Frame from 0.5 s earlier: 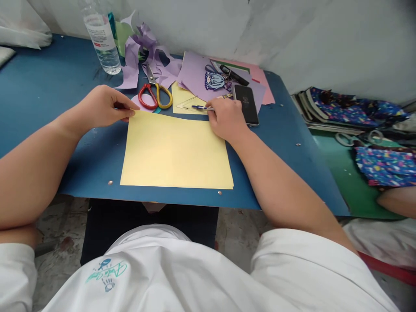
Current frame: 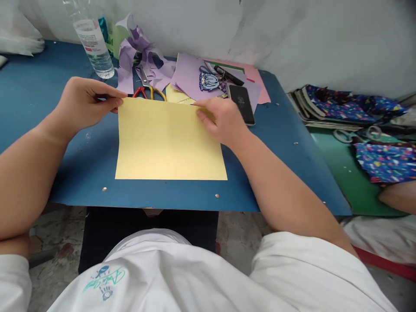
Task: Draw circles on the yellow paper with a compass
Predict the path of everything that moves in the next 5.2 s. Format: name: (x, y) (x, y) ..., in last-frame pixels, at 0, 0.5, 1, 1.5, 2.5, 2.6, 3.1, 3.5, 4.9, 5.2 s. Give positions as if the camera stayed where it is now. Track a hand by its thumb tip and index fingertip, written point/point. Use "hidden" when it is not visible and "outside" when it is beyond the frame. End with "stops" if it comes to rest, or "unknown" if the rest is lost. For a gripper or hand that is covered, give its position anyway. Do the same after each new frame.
yellow paper sheet: (169, 140) (160, 107) (164, 95) (169, 79) (164, 71) (163, 71) (165, 77) (161, 68) hidden hidden
small purple paper scrap: hidden hidden hidden hidden hidden hidden hidden (186, 128) (189, 142) (189, 142)
left hand: (129, 104)/(126, 98) (103, 83)/(98, 52) (130, 101)/(121, 78) (133, 102)/(121, 82) (135, 98)/(122, 85) (131, 95)/(119, 83) (137, 104)/(125, 85) (111, 89)/(101, 50) unknown
right hand: (192, 116)/(189, 110) (233, 79)/(230, 76) (221, 89)/(215, 89) (224, 94)/(211, 93) (213, 106)/(203, 95) (214, 106)/(206, 98) (218, 107)/(208, 97) (228, 96)/(224, 93) (183, 147)/(190, 143) (185, 146)/(192, 151)

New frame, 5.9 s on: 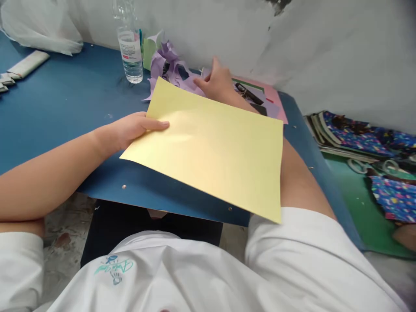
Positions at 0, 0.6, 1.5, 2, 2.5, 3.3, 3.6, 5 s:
yellow paper sheet: (211, 147) (229, 175) (203, 147) (202, 153) (200, 170) (201, 170) (199, 170) (189, 161)
blue and white drawing compass: (222, 121) (222, 121) (222, 121) (222, 121) (222, 121) (222, 121) (222, 121) (185, 103)
left hand: (170, 125)/(174, 123) (188, 161)/(187, 153) (187, 144)/(182, 140) (190, 149)/(180, 147) (167, 130)/(167, 124) (167, 130)/(163, 130) (166, 130)/(163, 129) (157, 130)/(156, 125)
right hand: (186, 78)/(196, 68) (174, 120)/(175, 103) (211, 110)/(206, 97) (194, 105)/(185, 109) (180, 133)/(172, 133) (213, 140)/(204, 137) (229, 141)/(219, 140) (180, 107)/(181, 105)

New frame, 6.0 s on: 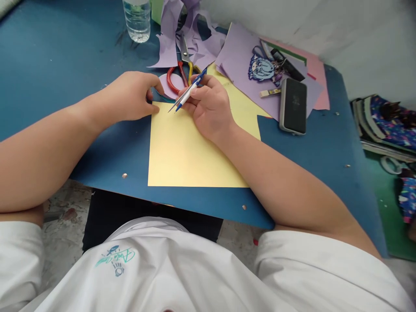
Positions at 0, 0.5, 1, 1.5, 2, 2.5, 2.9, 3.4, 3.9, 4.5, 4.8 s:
blue and white drawing compass: (190, 89) (196, 81) (181, 88) (180, 76) (175, 109) (188, 83) (176, 84) (170, 90) stops
left hand: (156, 108)/(160, 97) (158, 114)/(167, 103) (162, 120)/(171, 108) unknown
right hand: (186, 87)/(195, 80) (184, 99)/(201, 67) (170, 107)/(176, 74) (180, 83)/(196, 71) (168, 112)/(181, 106) (179, 68)/(198, 81) (183, 65)/(183, 82) (181, 79)/(178, 90) stops

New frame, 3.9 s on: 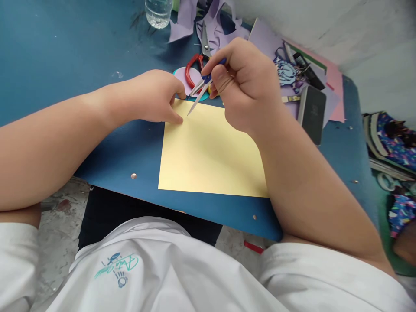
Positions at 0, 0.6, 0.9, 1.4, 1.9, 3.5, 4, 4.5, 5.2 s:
blue and white drawing compass: (205, 83) (204, 84) (204, 83) (205, 83) (201, 86) (195, 86) (193, 85) (196, 83) (202, 80)
left hand: (181, 123)/(184, 107) (183, 122)/(184, 105) (183, 121)/(184, 103) (183, 125)/(185, 106) (176, 123)/(170, 109) (173, 131)/(162, 111) unknown
right hand: (216, 70)/(201, 84) (219, 70)/(202, 83) (218, 68)/(201, 84) (219, 70)/(200, 82) (211, 79)/(192, 83) (202, 72)/(192, 77) (204, 72)/(189, 74) (199, 68)/(188, 77) (209, 68)/(202, 75)

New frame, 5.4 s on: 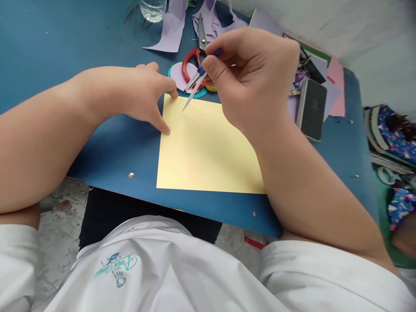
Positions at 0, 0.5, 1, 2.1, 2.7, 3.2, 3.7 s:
blue and white drawing compass: (198, 75) (198, 76) (195, 78) (187, 85) (195, 83) (190, 85) (186, 79)
right hand: (202, 58)/(198, 74) (197, 61)/(196, 73) (194, 64)/(190, 76) (197, 73)/(183, 82) (201, 65)/(198, 81) (199, 69)/(200, 79) (202, 64)/(186, 70)

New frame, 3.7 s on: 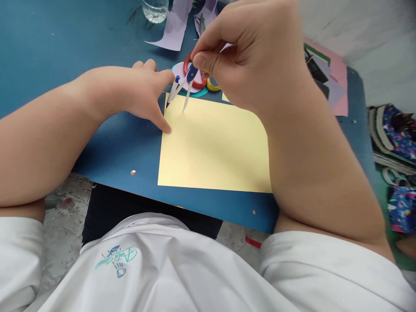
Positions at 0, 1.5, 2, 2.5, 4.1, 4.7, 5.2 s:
blue and white drawing compass: (187, 78) (186, 99) (181, 88) (188, 76) (196, 78) (191, 80) (187, 86)
right hand: (203, 64)/(188, 70) (178, 58)/(203, 71) (186, 47)/(188, 71) (198, 36)/(209, 62) (197, 62)/(191, 75) (202, 71)/(184, 79) (202, 76)/(181, 88)

